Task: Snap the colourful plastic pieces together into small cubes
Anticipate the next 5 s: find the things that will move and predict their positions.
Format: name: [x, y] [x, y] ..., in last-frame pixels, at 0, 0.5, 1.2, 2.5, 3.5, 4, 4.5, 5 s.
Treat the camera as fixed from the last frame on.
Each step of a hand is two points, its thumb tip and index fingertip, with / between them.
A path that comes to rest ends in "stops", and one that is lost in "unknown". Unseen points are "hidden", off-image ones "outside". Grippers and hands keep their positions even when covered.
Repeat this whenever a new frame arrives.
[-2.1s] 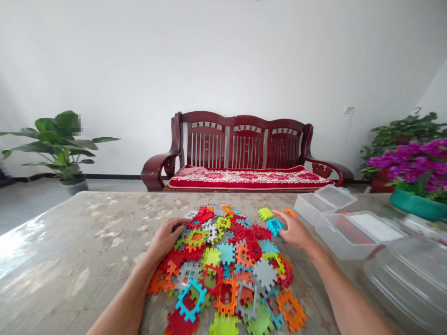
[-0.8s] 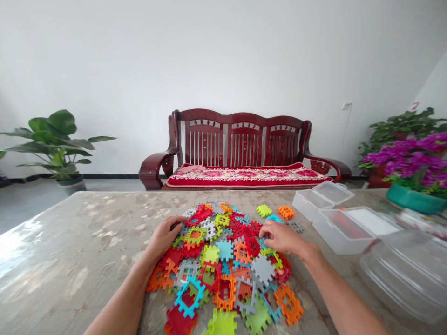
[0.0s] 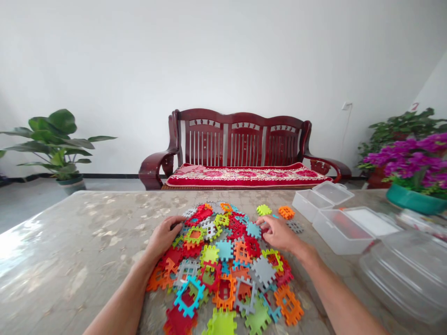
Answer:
light blue solid tile: [253, 230] [254, 227] [272, 221] stops
orange window tile: [242, 253] [242, 253] [242, 253] [243, 250] [243, 241] [236, 234] stops
grey window tile: hidden hidden hidden hidden hidden [246, 253] [246, 255] [244, 234]
right hand: [265, 235]/[256, 227] [260, 234]/[254, 220] [276, 222]/[278, 212] [246, 252]/[234, 241] [252, 247]/[240, 226] [246, 234]/[240, 224] [250, 251]/[245, 246] [250, 228]/[249, 222]

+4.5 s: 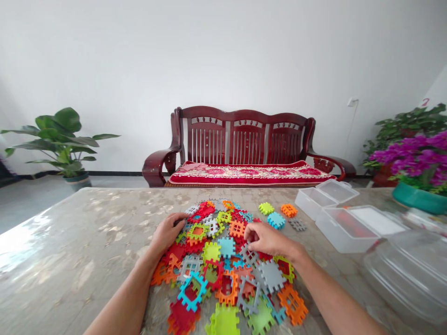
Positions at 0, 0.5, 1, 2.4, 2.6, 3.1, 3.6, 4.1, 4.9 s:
grey window tile: [249, 251] [247, 231] [249, 231] [300, 219] [299, 221] stops
grey solid tile: [270, 274] [270, 274] [270, 274] [270, 274] [270, 274] [270, 274] [270, 274] [268, 272] [270, 245]
right hand: [252, 248]/[247, 243] [253, 225]/[251, 219] [255, 238]/[244, 222] [296, 222]/[301, 216] [295, 224]/[301, 217] [296, 223]/[299, 214] [276, 266]/[263, 244] [274, 291]/[256, 266] [270, 257]/[261, 230]

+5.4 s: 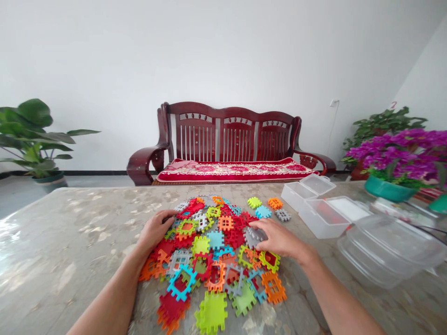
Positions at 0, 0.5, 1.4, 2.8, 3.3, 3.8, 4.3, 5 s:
grey solid tile: [256, 235] [256, 234] [283, 214] [283, 215] [283, 215] hidden hidden hidden
grey solid tile: [251, 239] [251, 239] [252, 241] [252, 241] [250, 237] [284, 212] stops
right hand: [258, 247]/[249, 226] [259, 240]/[251, 225] [289, 220]/[278, 204] [255, 234]/[257, 225] [251, 246]/[249, 231] [281, 214]/[286, 205] [278, 217]/[283, 205] [256, 224]/[259, 226]

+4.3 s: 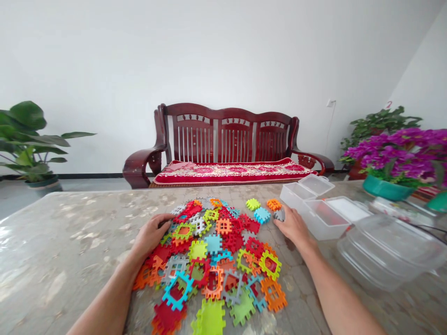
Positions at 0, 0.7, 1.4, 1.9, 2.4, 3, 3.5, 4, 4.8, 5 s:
grey plastic tile: [248, 236] [248, 236] [246, 233] [244, 227] [252, 215] [281, 211] [280, 214] [280, 215] stops
left hand: [171, 222]/[174, 218] [170, 222]/[175, 218] [170, 222]/[175, 218] [170, 222]/[175, 218] [170, 222]/[175, 218] [170, 222]/[175, 218] [171, 222]/[175, 218] [170, 222]/[175, 218] [178, 218]/[179, 211] [215, 291]/[223, 249]
right hand: [277, 218]/[282, 207] [255, 227]/[258, 229] [245, 236]/[247, 227] [241, 232]/[241, 212] [251, 219]/[252, 202] [278, 211]/[287, 202] [277, 216]/[282, 209] [273, 208]/[277, 197] [267, 304]/[251, 241] [277, 325]/[255, 254]

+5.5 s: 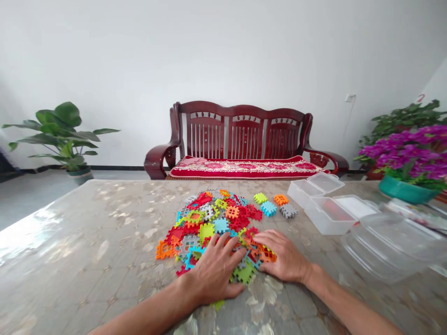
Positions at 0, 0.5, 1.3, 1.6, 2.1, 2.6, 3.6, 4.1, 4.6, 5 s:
light blue solid tile: [221, 225] [221, 225] [221, 225] [221, 225] [216, 217] stops
pile of colourful plastic tiles: [219, 239] [218, 235] [213, 236] [211, 237] [211, 234] [211, 232] [211, 228] stops
left hand: [243, 286]/[248, 253] [230, 242]/[232, 241] [189, 205]/[189, 197] [187, 207]/[188, 202] [185, 207]/[187, 203] [184, 208]/[187, 204] [172, 203]/[178, 198] [174, 199]/[180, 196] [181, 204]/[183, 201] [181, 205]/[183, 202]
right hand: [261, 267]/[253, 240] [258, 242]/[255, 244] [234, 236]/[233, 211] [229, 276]/[222, 237] [225, 220]/[223, 219] [199, 313]/[187, 277] [236, 207]/[236, 201] [229, 208]/[226, 204] [218, 204]/[213, 202] [246, 200]/[240, 195]

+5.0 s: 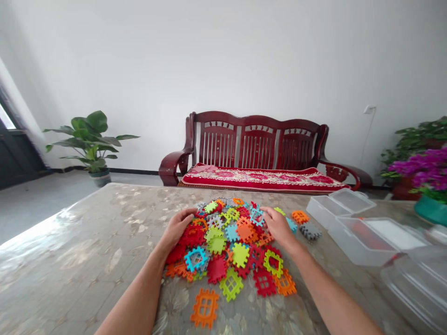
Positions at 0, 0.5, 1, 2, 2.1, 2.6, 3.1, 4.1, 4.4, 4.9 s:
blue window tile: [257, 219] [260, 227] [288, 220] [286, 223] [286, 223] [286, 225] [289, 223] stops
light blue solid tile: [233, 233] [233, 233] [233, 233] [233, 233] [233, 233] [233, 233] [233, 233] [260, 215] [260, 217] [262, 220]
right hand: [263, 215]/[256, 208] [260, 234]/[258, 220] [284, 223]/[288, 212] [285, 229]/[291, 215] [285, 230]/[291, 214] [286, 232]/[292, 217] [250, 234]/[247, 220] [262, 222]/[256, 210] [260, 223]/[258, 213] [268, 226]/[262, 213]

